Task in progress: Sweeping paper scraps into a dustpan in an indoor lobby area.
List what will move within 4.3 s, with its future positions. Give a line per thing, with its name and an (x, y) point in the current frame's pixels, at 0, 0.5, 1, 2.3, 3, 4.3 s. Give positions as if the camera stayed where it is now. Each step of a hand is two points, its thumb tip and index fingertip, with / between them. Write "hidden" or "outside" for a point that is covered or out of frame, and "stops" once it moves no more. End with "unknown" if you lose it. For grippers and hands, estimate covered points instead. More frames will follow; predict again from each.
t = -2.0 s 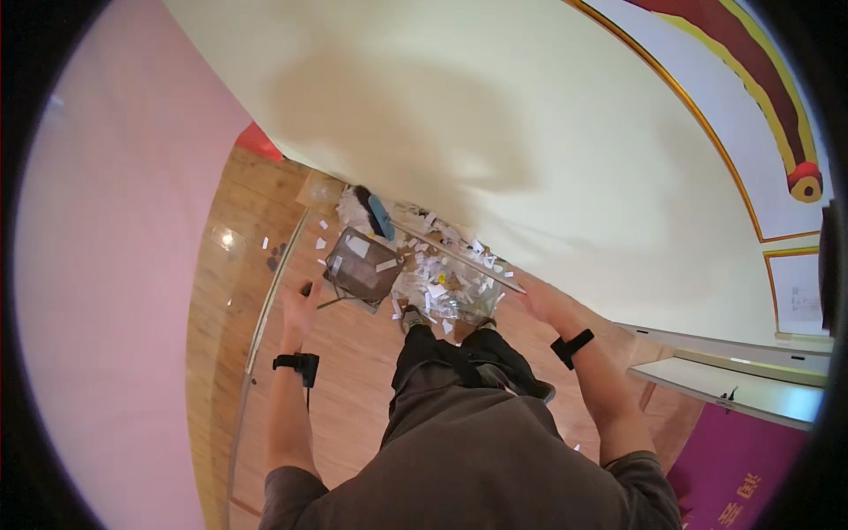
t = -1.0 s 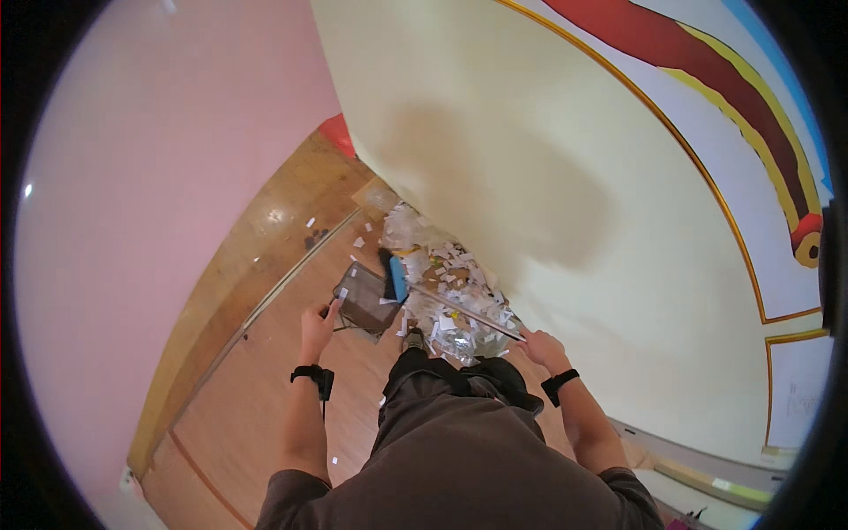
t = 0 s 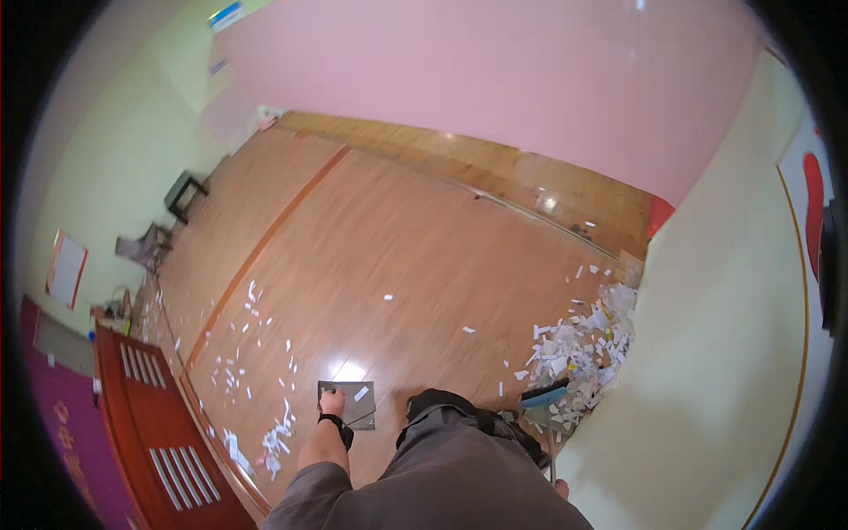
blue broom with metal handle: (545, 395) (508, 326) (413, 302) (479, 343) (365, 270) (340, 249)
long-handled metal dustpan: (348, 404) (326, 443) (315, 426) (282, 304) (275, 341) (313, 369)
left hand: (338, 392)/(336, 398) (313, 468)/(319, 468) (302, 492)/(308, 496) (248, 383)/(253, 388) (233, 427)/(238, 430) (318, 384)/(320, 387)
right hand: (549, 481)/(556, 483) (552, 414)/(562, 414) (466, 331)/(478, 332) (543, 355)/(550, 357) (424, 267)/(430, 270) (430, 307)/(434, 311)

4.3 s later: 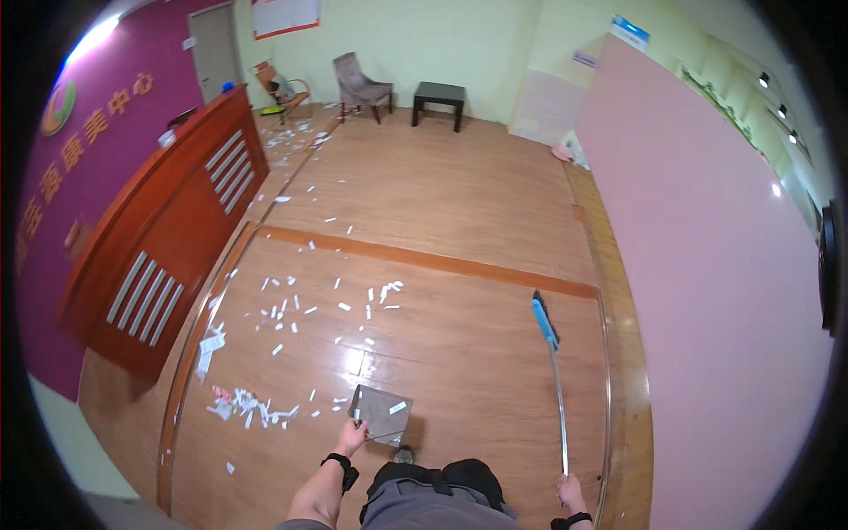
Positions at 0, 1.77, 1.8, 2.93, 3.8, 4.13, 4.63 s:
blue broom with metal handle: (545, 322) (479, 462) (480, 463) (481, 339) (310, 340) (323, 301) (398, 289)
long-handled metal dustpan: (382, 415) (428, 370) stops
left hand: (364, 423)/(362, 427) (421, 387)/(420, 381) (426, 388)/(425, 382) (331, 406)/(335, 405) (298, 434)/(303, 436) (284, 403)/(289, 404) (294, 430)/(300, 433)
right hand: (562, 476)/(560, 482) outside outside (500, 418)/(499, 426) (370, 362)/(371, 368) (374, 340)/(375, 348) (424, 315)/(420, 315)

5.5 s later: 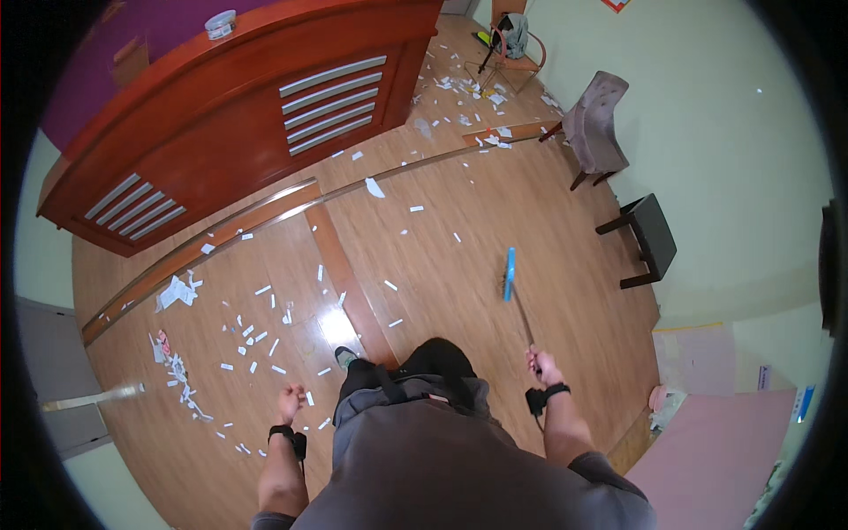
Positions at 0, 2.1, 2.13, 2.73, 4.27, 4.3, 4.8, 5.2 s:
blue broom with metal handle: (509, 274) (486, 161) (487, 160) (330, 213) (386, 206) (374, 210) (327, 275) (432, 278)
left hand: (299, 389)/(303, 390) (445, 351)/(447, 351) (449, 354)/(451, 354) (564, 333)/(564, 334) (532, 307)/(532, 310) (529, 304)/(529, 308) (525, 298)/(525, 296) (508, 290)/(509, 284)
right hand: (534, 345)/(529, 353) (502, 194)/(507, 195) (501, 193)/(506, 194) (390, 231)/(394, 235) (425, 218)/(427, 214) (418, 217)/(421, 214) (405, 198)/(410, 194) (427, 207)/(428, 199)

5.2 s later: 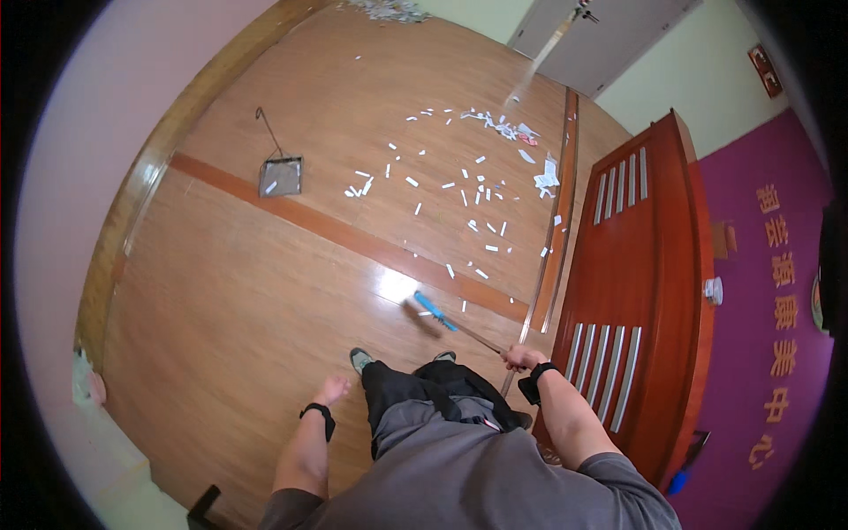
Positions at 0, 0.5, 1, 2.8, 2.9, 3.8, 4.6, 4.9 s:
blue broom with metal handle: (435, 311) (423, 327) (441, 318) (506, 214) (487, 208) (474, 207) (417, 293) (393, 272)
left hand: (345, 379)/(349, 386) (435, 337)/(435, 337) (491, 350)/(497, 359) (522, 292)/(522, 298) (511, 301)/(510, 304) (481, 296)/(480, 293) (465, 331)/(468, 335) (451, 324)/(450, 327)
right hand: (501, 355)/(506, 363) (499, 353)/(503, 355) (506, 356)/(507, 359) (521, 306)/(521, 311) (510, 317)/(511, 322) (482, 311)/(482, 322) (480, 346)/(485, 348) (458, 340)/(455, 343)

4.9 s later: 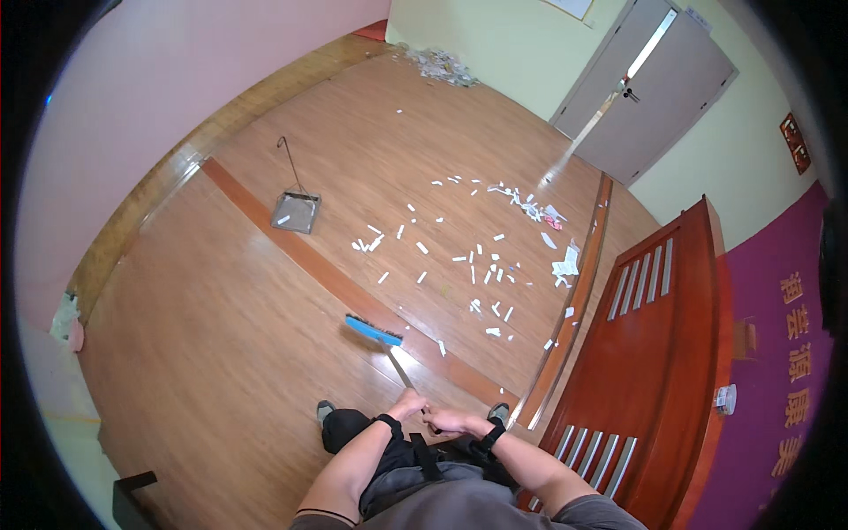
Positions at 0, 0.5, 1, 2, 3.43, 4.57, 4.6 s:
blue broom with metal handle: (374, 331) (444, 314) (478, 297) (479, 338) (576, 410) (580, 320) (583, 332)
left hand: (423, 402)/(422, 404) (443, 392)/(443, 389) (483, 399)/(479, 399) (468, 428)/(465, 427) (537, 416)/(531, 415) (517, 323)/(504, 320) (521, 331)/(507, 327)
right hand: (422, 420)/(420, 422) (443, 402)/(440, 406) (480, 419)/(479, 419) (459, 447)/(459, 448) (534, 408)/(528, 409) (527, 318)/(519, 323) (527, 328)/(521, 333)

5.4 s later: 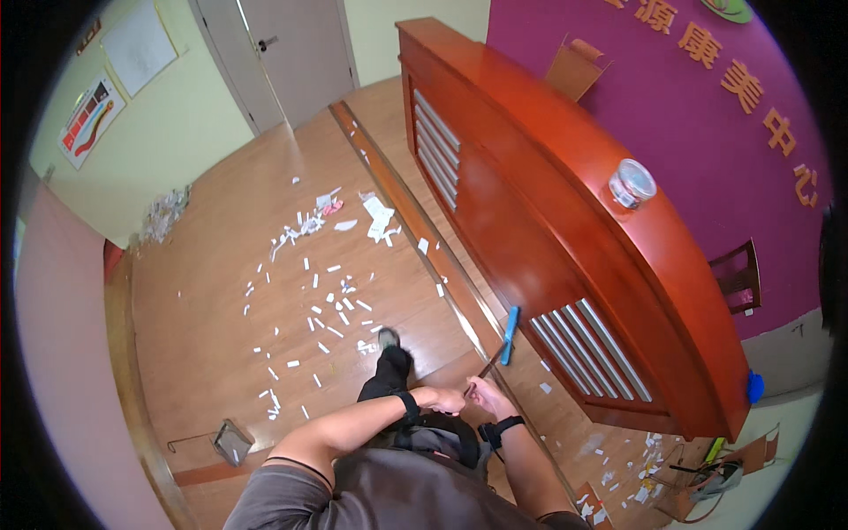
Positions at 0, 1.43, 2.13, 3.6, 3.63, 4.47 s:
blue broom with metal handle: (510, 335) (367, 194) (422, 208) (333, 130) (339, 125) (232, 193)
heap of white paper scraps: (315, 220) (315, 220) (315, 220) (315, 220) (315, 220) (273, 245)
left hand: (456, 406)/(450, 411) (374, 257)/(372, 262) (434, 240)/(433, 249) (355, 137)/(357, 141) (359, 133)/(362, 137) (295, 170)/(299, 174)
right hand: (464, 375)/(466, 383) (368, 245)/(374, 251) (425, 238)/(427, 242) (353, 150)/(359, 153) (358, 147)/(364, 150) (287, 185)/(286, 189)

